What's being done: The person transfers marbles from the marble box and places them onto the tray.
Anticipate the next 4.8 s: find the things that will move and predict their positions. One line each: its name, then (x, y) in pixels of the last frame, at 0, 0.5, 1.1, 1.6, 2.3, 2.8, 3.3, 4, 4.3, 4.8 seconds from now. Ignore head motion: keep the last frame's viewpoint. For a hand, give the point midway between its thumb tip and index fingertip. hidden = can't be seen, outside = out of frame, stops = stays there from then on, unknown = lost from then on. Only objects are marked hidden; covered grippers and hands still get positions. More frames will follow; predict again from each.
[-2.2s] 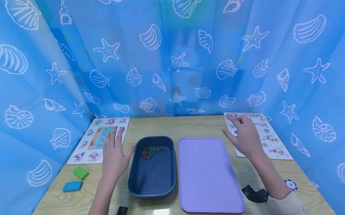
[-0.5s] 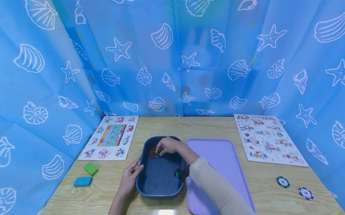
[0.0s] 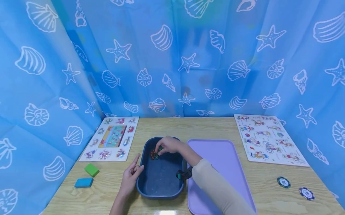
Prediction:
red glass marble: (157, 153) (190, 142) (199, 149) (211, 152) (234, 158) stops
green glass marble: hidden hidden hidden hidden hidden (157, 156) (175, 141) (200, 154) (211, 154) (232, 154)
right hand: (161, 151) (190, 141) (200, 147) (170, 142) (159, 153) (159, 154) (177, 141) (201, 152) (195, 146) (159, 146)

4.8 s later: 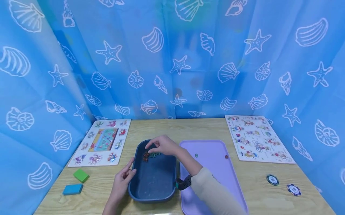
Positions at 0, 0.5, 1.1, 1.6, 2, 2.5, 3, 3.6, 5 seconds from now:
red glass marble: hidden hidden (146, 160) (164, 146) (191, 151) hidden hidden (226, 158) (226, 158)
green glass marble: hidden hidden hidden hidden hidden hidden hidden (151, 155) (196, 154)
right hand: (151, 148) (149, 157) (149, 158) (167, 144) (192, 149) (195, 150) (161, 144) (157, 151) (196, 150)

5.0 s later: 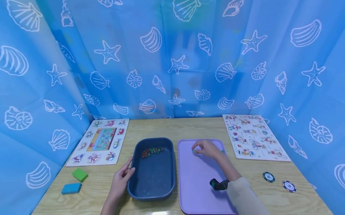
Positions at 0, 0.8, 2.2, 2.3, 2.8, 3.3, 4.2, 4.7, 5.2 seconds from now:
green glass marble: (194, 151) (222, 151) stops
green glass marble: hidden hidden (145, 153) (146, 151) (187, 147) (193, 153) (195, 158) stops
right hand: (194, 149) (170, 140) (152, 151) (154, 149) (188, 146) (194, 151) (149, 145) (147, 152) (148, 155)

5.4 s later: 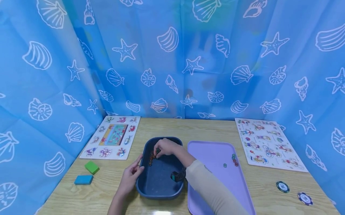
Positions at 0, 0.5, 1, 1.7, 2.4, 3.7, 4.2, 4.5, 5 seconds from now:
green glass marble: (155, 156) (156, 153) (191, 146) (232, 160) stops
dark red glass marble: hidden hidden hidden hidden hidden (164, 151) (204, 153) (208, 156) (212, 156)
right hand: (159, 155) (160, 150) (192, 145) (195, 144) (156, 153) (168, 149) (204, 151) (209, 154) (197, 150)

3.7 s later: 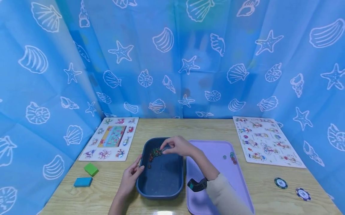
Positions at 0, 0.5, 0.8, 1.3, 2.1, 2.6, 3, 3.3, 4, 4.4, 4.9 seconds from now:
dark red glass marble: (161, 151) (202, 152) (206, 155) (210, 155) (218, 155) stops
red glass marble: hidden hidden hidden hidden hidden (149, 163) (161, 153) (187, 150) (231, 164) stops
right hand: (165, 149) (202, 150) (207, 153) (195, 150) (153, 157) (153, 161) (165, 152) (189, 149) (205, 151) (178, 146) (156, 153)

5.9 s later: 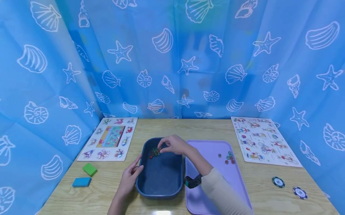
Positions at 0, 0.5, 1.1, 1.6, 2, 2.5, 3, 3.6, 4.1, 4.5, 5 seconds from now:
red glass marble: (159, 150) (198, 150) (204, 154) stops
dark green glass marble: hidden hidden hidden hidden hidden (153, 151) (184, 142) (208, 153) stops
right hand: (163, 148) (198, 149) (197, 148) (163, 146) (158, 151) (158, 151) (186, 144) (200, 151) (169, 142) (158, 147) (158, 150)

